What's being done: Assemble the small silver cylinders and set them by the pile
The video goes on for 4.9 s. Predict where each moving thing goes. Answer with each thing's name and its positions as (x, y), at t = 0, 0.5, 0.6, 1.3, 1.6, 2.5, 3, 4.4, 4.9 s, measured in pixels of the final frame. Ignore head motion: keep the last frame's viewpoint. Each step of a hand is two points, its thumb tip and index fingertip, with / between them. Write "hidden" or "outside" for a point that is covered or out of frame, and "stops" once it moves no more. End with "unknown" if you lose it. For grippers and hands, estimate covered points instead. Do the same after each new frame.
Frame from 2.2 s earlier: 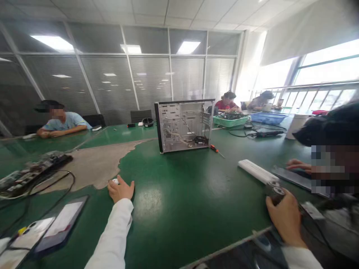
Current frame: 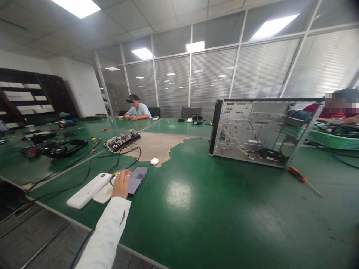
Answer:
left hand: (129, 175)/(131, 171) (126, 175)/(129, 172) (126, 175)/(128, 172) (214, 179)/(216, 174) (227, 193)/(229, 181) (232, 196)/(230, 186) (231, 195)/(230, 186) (234, 184)/(231, 174) (233, 184)/(227, 175)

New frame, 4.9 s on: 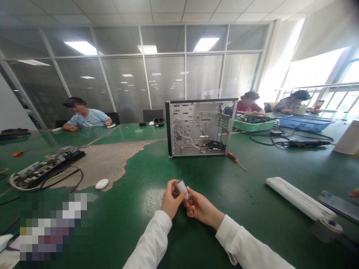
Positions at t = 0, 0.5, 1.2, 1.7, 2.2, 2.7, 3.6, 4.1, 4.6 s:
small silver cylinder: (182, 188) (177, 188) (184, 195) (181, 192) stops
left hand: (184, 191)/(179, 182) (178, 186)/(175, 184) (190, 204)/(188, 193) (185, 199)/(181, 181) (186, 201)/(184, 190) stops
right hand: (189, 188)/(186, 198) (186, 194)/(187, 198) (188, 193)/(186, 194) (186, 198)/(185, 191) (188, 193)/(185, 189) (184, 190)/(182, 191) (204, 191)/(199, 184) stops

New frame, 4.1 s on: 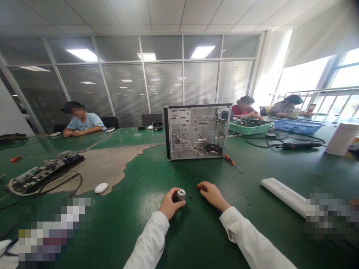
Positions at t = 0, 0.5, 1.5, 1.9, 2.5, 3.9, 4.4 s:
small silver cylinder: (181, 194) (181, 194) (181, 194) (181, 195) (189, 199) (313, 228) (313, 228)
left hand: (185, 204)/(183, 193) (185, 204)/(183, 193) (185, 203)/(183, 193) (185, 203)/(183, 193) (188, 207)/(189, 198) (178, 192)/(180, 190) (173, 191)/(174, 187)
right hand: (203, 191)/(198, 188) (203, 191)/(198, 189) (202, 191)/(198, 189) (194, 198)/(190, 195) (188, 204)/(186, 198) (308, 235)/(325, 220) (193, 201)/(186, 201)

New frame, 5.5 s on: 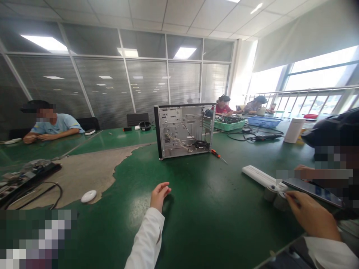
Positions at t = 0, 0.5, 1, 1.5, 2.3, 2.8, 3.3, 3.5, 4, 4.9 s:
small silver cylinder: (280, 198) (280, 198) (280, 198) (242, 197) (180, 197) (173, 196) (174, 195) (173, 194) (174, 194) (176, 189)
left hand: (168, 187)/(168, 184) (168, 187)/(168, 184) (169, 187)/(169, 184) (168, 189)/(168, 186) (166, 193)/(167, 185) (157, 194)/(160, 185) (160, 195)/(163, 186) (161, 195)/(163, 187) (161, 194)/(164, 187) (174, 197)/(173, 182)
right hand: (288, 198)/(287, 194) (287, 196)/(288, 192) (285, 200)/(285, 196) (267, 192)/(267, 182) (181, 202)/(176, 191) (175, 203)/(171, 191) (175, 203)/(171, 191) (176, 202)/(171, 193) (176, 199)/(173, 190) (181, 183)/(177, 188)

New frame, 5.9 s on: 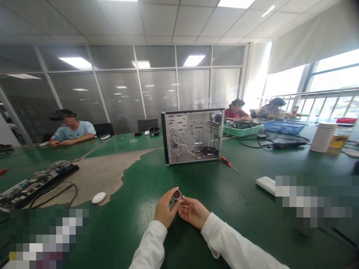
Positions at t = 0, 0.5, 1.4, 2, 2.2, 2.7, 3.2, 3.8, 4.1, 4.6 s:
small silver cylinder: (177, 196) (178, 196) (175, 195) (174, 195) (178, 196) (181, 199) (181, 198) (185, 194) (183, 196) (182, 195)
left hand: (179, 201)/(179, 189) (181, 202)/(180, 189) (176, 197)/(169, 187) (175, 195)/(170, 194) (181, 197)/(177, 199) (179, 195)/(186, 199) (177, 193)/(189, 203) (189, 205)/(187, 198) (188, 204)/(188, 200) (177, 196)/(184, 197)
right hand: (183, 196)/(180, 201) (184, 195)/(182, 202) (183, 198)/(182, 201) (184, 199)/(182, 192) (185, 195)/(183, 188) (186, 194)/(182, 188) (187, 196)/(182, 187) (187, 199)/(184, 187) (186, 199)/(182, 188) (190, 192)/(187, 188)

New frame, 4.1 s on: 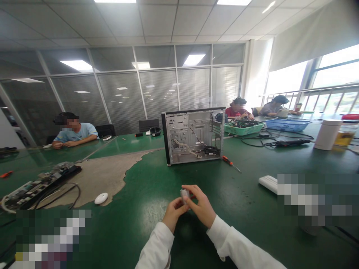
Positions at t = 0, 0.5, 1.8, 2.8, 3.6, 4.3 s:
left hand: (189, 205)/(190, 200) (178, 196)/(185, 197) (187, 202)/(185, 191) (189, 208)/(187, 195) (191, 211)/(186, 191) (186, 202)/(184, 194)
right hand: (187, 199)/(183, 188) (191, 192)/(188, 188) (188, 195)/(187, 203) (186, 199)/(183, 205) (189, 194)/(187, 198) (192, 194)/(190, 192)

